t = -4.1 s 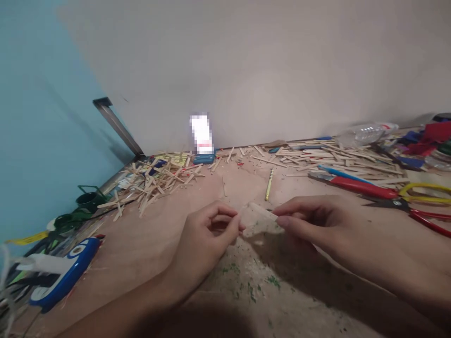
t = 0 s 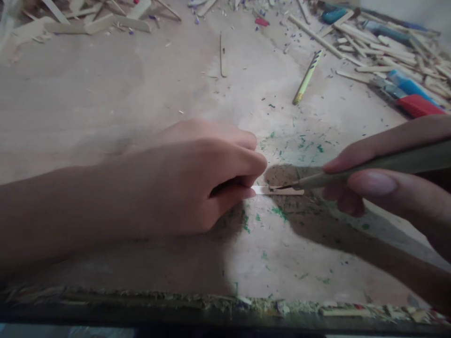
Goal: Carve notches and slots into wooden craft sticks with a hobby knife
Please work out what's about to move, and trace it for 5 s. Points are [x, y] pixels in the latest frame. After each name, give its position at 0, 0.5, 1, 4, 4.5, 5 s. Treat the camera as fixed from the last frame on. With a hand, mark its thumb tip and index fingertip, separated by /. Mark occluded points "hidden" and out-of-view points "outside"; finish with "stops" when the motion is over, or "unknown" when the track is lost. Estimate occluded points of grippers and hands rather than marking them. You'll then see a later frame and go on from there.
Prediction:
hobby knife with pale handle: hidden hidden hidden [337, 136] [355, 158] hidden
left hand: [247, 181]/[229, 197] [247, 178]/[229, 200] [244, 176]/[236, 197] [238, 174]/[250, 195] [245, 177]/[243, 199] [240, 178]/[239, 202]

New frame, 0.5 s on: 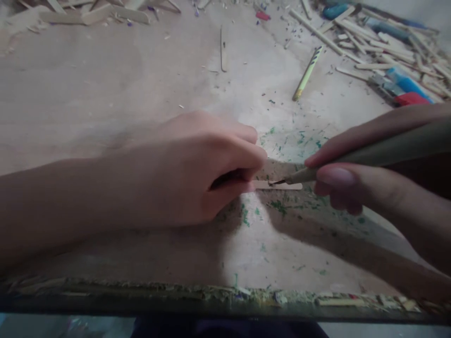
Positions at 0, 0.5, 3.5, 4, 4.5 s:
hobby knife with pale handle: hidden hidden [338, 128] [355, 152] hidden
left hand: [247, 173]/[229, 195] [244, 171]/[236, 192] [238, 169]/[250, 190] [245, 172]/[243, 194] [240, 174]/[239, 197]

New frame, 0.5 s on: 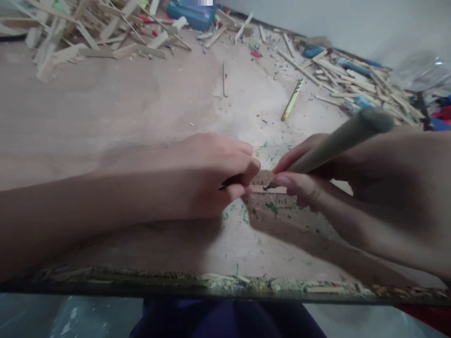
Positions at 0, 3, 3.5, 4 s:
hobby knife with pale handle: hidden [303, 148] [322, 163] hidden
left hand: [242, 177]/[236, 195] [237, 176]/[247, 194] [243, 178]/[242, 197] [239, 179]/[238, 200]

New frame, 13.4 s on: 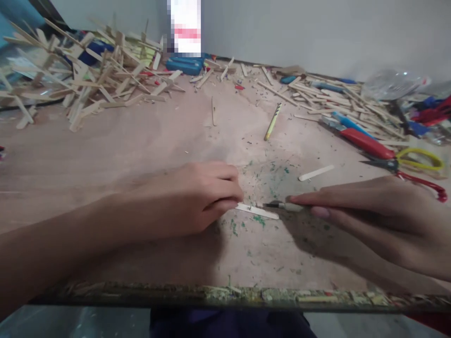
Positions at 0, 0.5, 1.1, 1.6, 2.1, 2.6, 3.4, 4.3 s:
hobby knife with pale handle: [296, 207] [274, 208] [277, 211] [273, 209] [272, 210] [272, 209] [272, 210] [276, 214]
left hand: [236, 196]/[234, 214] [230, 194]/[226, 214] [232, 191]/[228, 218] [230, 195]/[227, 219] [229, 193]/[227, 220] [233, 192]/[228, 218] [230, 189]/[226, 217] [239, 213]/[233, 231]
right hand: [311, 209]/[284, 211] [295, 217]/[260, 203] [296, 211]/[269, 207] [315, 218]/[267, 191] [298, 214]/[261, 198] [293, 206]/[264, 208] [296, 213]/[264, 214] [310, 218]/[266, 202]

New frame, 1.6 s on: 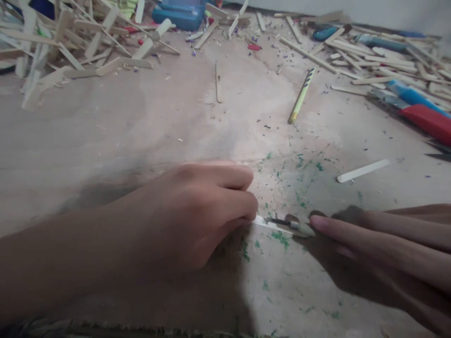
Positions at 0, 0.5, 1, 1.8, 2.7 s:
hobby knife with pale handle: [303, 229] [301, 229] [301, 228] [302, 231] [312, 242]
notched wooden craft stick: [266, 224] [264, 223] [264, 223] [263, 222] [277, 232]
left hand: [239, 203]/[235, 235] [238, 200]/[234, 236] [244, 199]/[235, 233] [239, 196]/[233, 232] [252, 231]/[242, 252]
right hand: [370, 247]/[302, 209] [340, 235]/[289, 215] [337, 228]/[290, 228] [344, 242]/[290, 236] [369, 253]/[299, 226]

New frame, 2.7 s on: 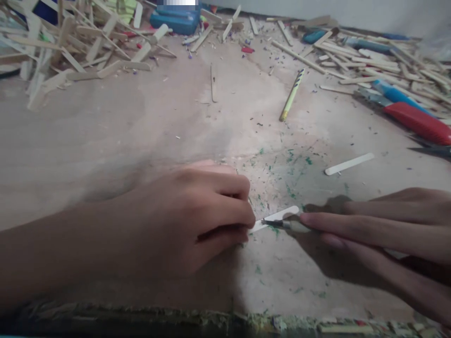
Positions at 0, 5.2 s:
hobby knife with pale handle: [299, 225] [287, 231]
notched wooden craft stick: [269, 220] [274, 237]
left hand: [246, 219]/[237, 240] [210, 237]/[228, 249]
right hand: [350, 234]/[286, 210] [339, 247]/[274, 229]

